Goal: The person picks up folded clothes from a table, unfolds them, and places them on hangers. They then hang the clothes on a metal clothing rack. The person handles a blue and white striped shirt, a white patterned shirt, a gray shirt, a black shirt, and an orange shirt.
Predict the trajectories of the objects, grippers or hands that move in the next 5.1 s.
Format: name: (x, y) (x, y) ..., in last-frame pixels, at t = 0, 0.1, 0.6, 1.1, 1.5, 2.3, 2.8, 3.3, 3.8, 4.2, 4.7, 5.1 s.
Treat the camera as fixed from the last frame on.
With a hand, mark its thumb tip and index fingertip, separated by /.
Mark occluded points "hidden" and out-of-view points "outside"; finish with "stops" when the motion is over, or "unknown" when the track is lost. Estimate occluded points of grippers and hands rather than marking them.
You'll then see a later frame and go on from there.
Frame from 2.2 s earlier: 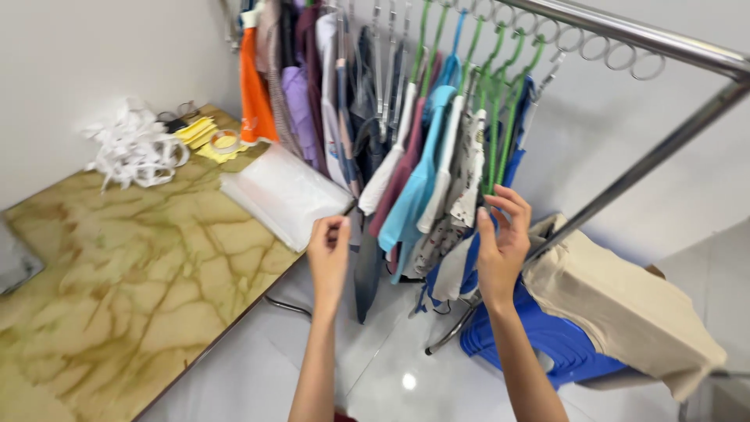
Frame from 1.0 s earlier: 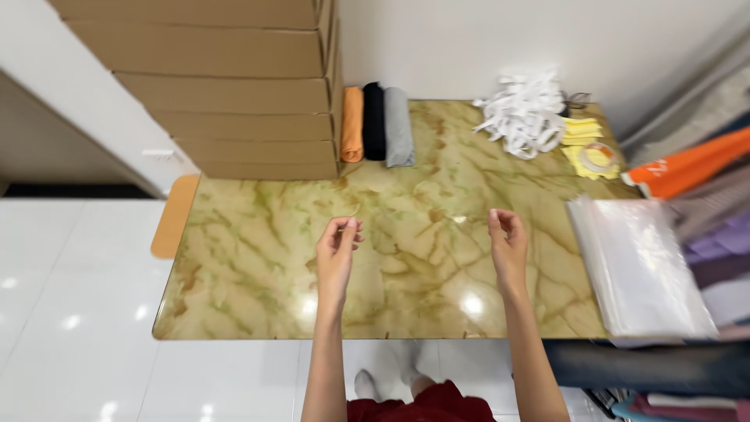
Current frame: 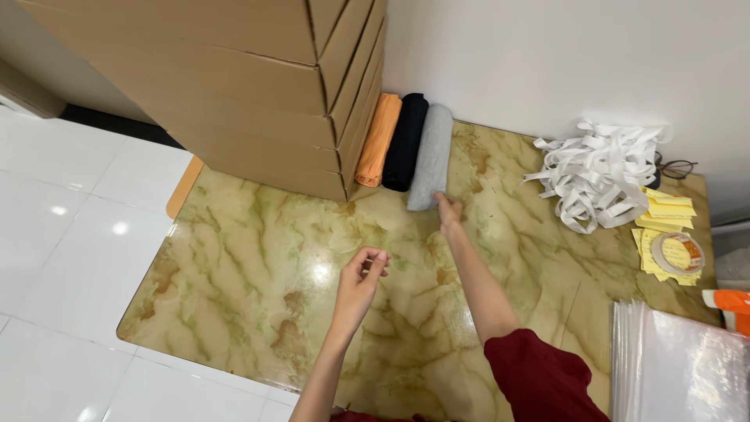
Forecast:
gray shirt: (431, 157) (431, 167) (409, 258) (428, 322) outside outside outside outside outside outside outside outside
left hand: (382, 255)/(389, 259) (386, 256)/(392, 259) (433, 250)/(408, 240) (425, 340)/(418, 297) outside/(506, 410) outside outside outside outside outside outside outside
right hand: (430, 191)/(441, 196) (434, 201)/(441, 205) (426, 291)/(433, 292) (434, 326)/(448, 310) outside outside outside outside outside outside outside outside

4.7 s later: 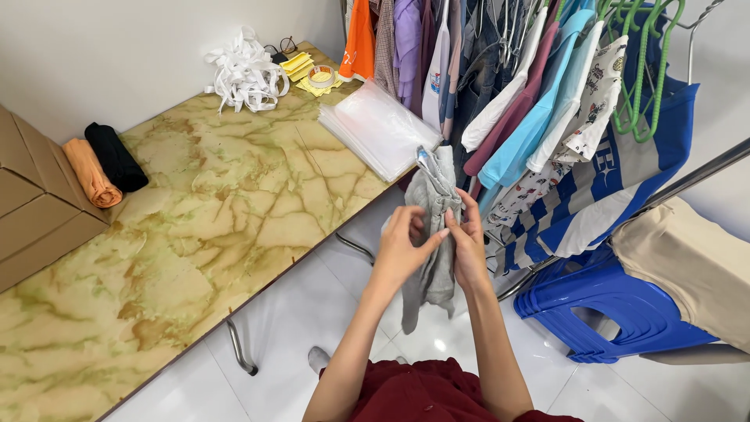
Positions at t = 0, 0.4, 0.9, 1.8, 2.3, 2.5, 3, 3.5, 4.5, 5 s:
gray shirt: (431, 234) (416, 234) (413, 248) (488, 183) (496, 150) (494, 160) (489, 181) (448, 214) (428, 222) (456, 211)
green plastic hanger: (625, 76) (625, 76) (625, 76) (625, 76) (630, 46) (640, 51) (621, 117) (546, 142) (462, 175) (486, 171)
left hand: (444, 235)/(424, 214) (426, 216)/(430, 222) (407, 207)/(411, 207) (478, 117)/(480, 123) (493, 93)/(495, 97) (483, 100)/(485, 105) (484, 122)/(485, 128) (450, 164)/(451, 168) (394, 140)/(395, 142) (376, 150)/(375, 148)
right hand: (454, 210)/(460, 189) (421, 222)/(428, 200) (435, 211)/(436, 221) (621, 126)/(625, 110) (619, 79)/(615, 77) (624, 87)/(619, 91) (637, 131)/(619, 149) (616, 160)/(592, 194) (521, 171)/(525, 203) (531, 146)/(546, 184)

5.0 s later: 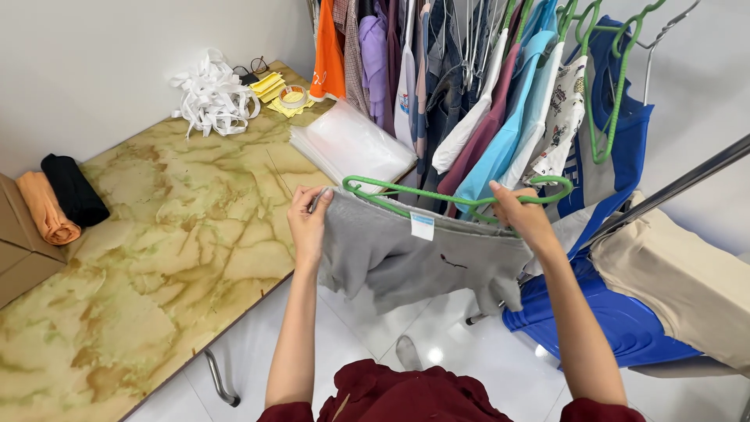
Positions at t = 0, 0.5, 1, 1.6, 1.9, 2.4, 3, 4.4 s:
gray shirt: (416, 252) (426, 265) (413, 269) (429, 249) (418, 256) (436, 280) (565, 342) (523, 175)
green plastic hanger: (451, 203) (454, 203) (449, 213) (445, 212) (438, 223) (459, 229) (545, 248) (601, 43)
left hand: (331, 190)/(330, 188) (372, 242)/(386, 233) (353, 234)/(341, 222) (353, 206)/(353, 205) (362, 231)/(359, 207) (385, 220)/(383, 213) (518, 203)/(527, 196) (544, 115)/(530, 120)
right hand: (491, 182)/(507, 222) (491, 163)/(520, 193) (485, 172)/(515, 201) (452, 188)/(488, 210) (436, 180)/(472, 211) (518, 252)/(515, 249) (612, 295)/(583, 257) (567, 98)/(589, 63)

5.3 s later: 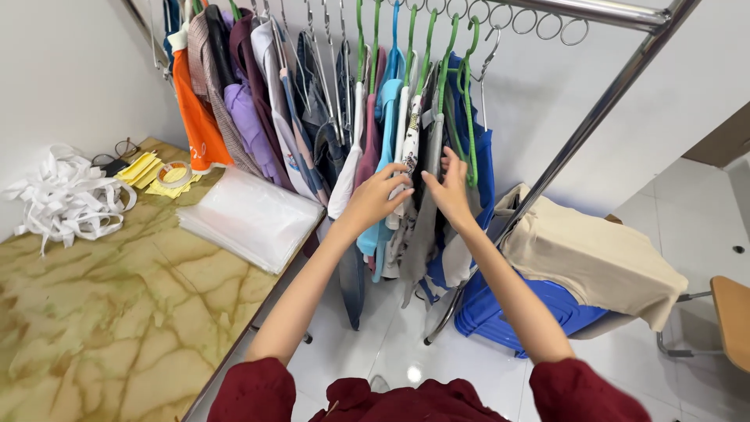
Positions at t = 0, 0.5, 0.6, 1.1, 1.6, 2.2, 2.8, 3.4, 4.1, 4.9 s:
gray shirt: (424, 211) (412, 266) stops
black shirt: outside outside outside outside outside outside outside (64, 349) (219, 386) (306, 341)
left hand: (409, 192)/(408, 186) (247, 277)/(259, 274) (189, 311)/(203, 305) outside outside outside outside outside (140, 370)/(151, 360) (213, 405)/(218, 379)
right hand: (423, 175)/(445, 149) (415, 225)/(420, 203) (374, 238)/(376, 218) (86, 305)/(83, 290) outside outside outside/(3, 372) (80, 331)/(81, 340) (269, 336)/(263, 342) (331, 325)/(324, 331)

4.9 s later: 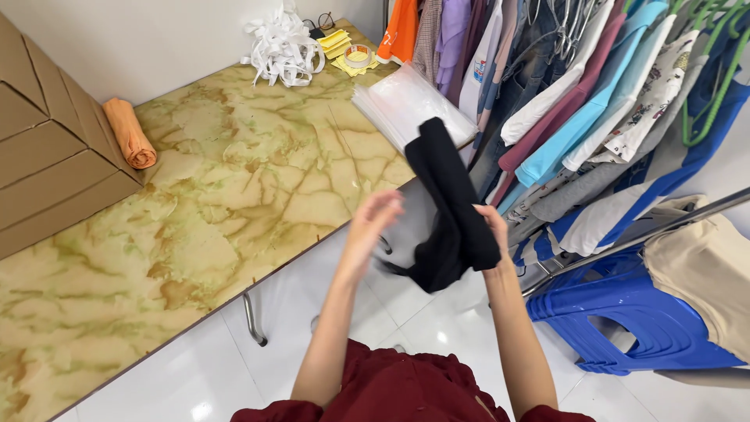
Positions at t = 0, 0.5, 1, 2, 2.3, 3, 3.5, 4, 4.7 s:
black shirt: (449, 209) (429, 220) (413, 235) (416, 241) (419, 238) (428, 227) (435, 244) (509, 216) (562, 183)
green plastic hanger: (711, 88) (711, 88) (711, 88) (711, 88) (711, 88) (711, 88) (711, 88) (711, 88) outside
left hand: (398, 200)/(396, 190) (440, 208)/(436, 210) (432, 210)/(422, 183) (411, 190)/(407, 180) (417, 181)/(413, 201) (442, 206)/(442, 191) (442, 201)/(445, 193) (471, 136)/(472, 144) (584, 126)/(582, 130)
right hand: (476, 206)/(463, 211) (436, 197)/(434, 202) (456, 204)/(431, 203) (441, 208)/(438, 203) (450, 209)/(462, 201) (444, 223)/(445, 196) (478, 203)/(473, 216) (593, 195)/(596, 192) (674, 114)/(722, 86)

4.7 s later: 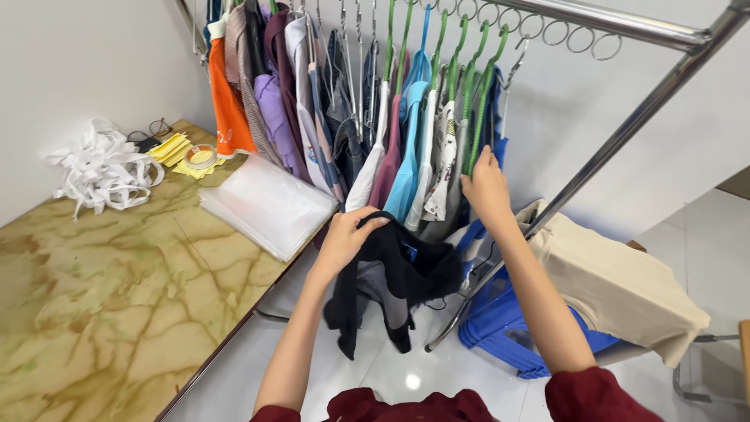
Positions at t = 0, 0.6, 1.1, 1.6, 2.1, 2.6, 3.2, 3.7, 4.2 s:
black shirt: (387, 275) (362, 290) (340, 311) (313, 357) (313, 336) (296, 358) (305, 348) (332, 341) (353, 339)
green plastic hanger: (480, 117) (488, 116) (468, 213) (436, 220) (339, 295) (432, 230) (336, 277) (369, 279) (358, 279)
left hand: (384, 220)/(386, 221) (365, 223)/(367, 224) (348, 244)/(350, 241) (337, 284)/(339, 281) (252, 236)/(264, 231) (328, 277)/(330, 293) (258, 253)/(266, 251) (297, 303)/(311, 294) (294, 302)/(307, 280)
right hand: (465, 177)/(488, 147) (476, 155)/(471, 166) (486, 219)/(473, 241) (517, 260)/(467, 277) (411, 267)/(391, 303) (451, 236)/(424, 269) (393, 254)/(376, 295) (422, 241)/(413, 257) (408, 236)/(398, 252)

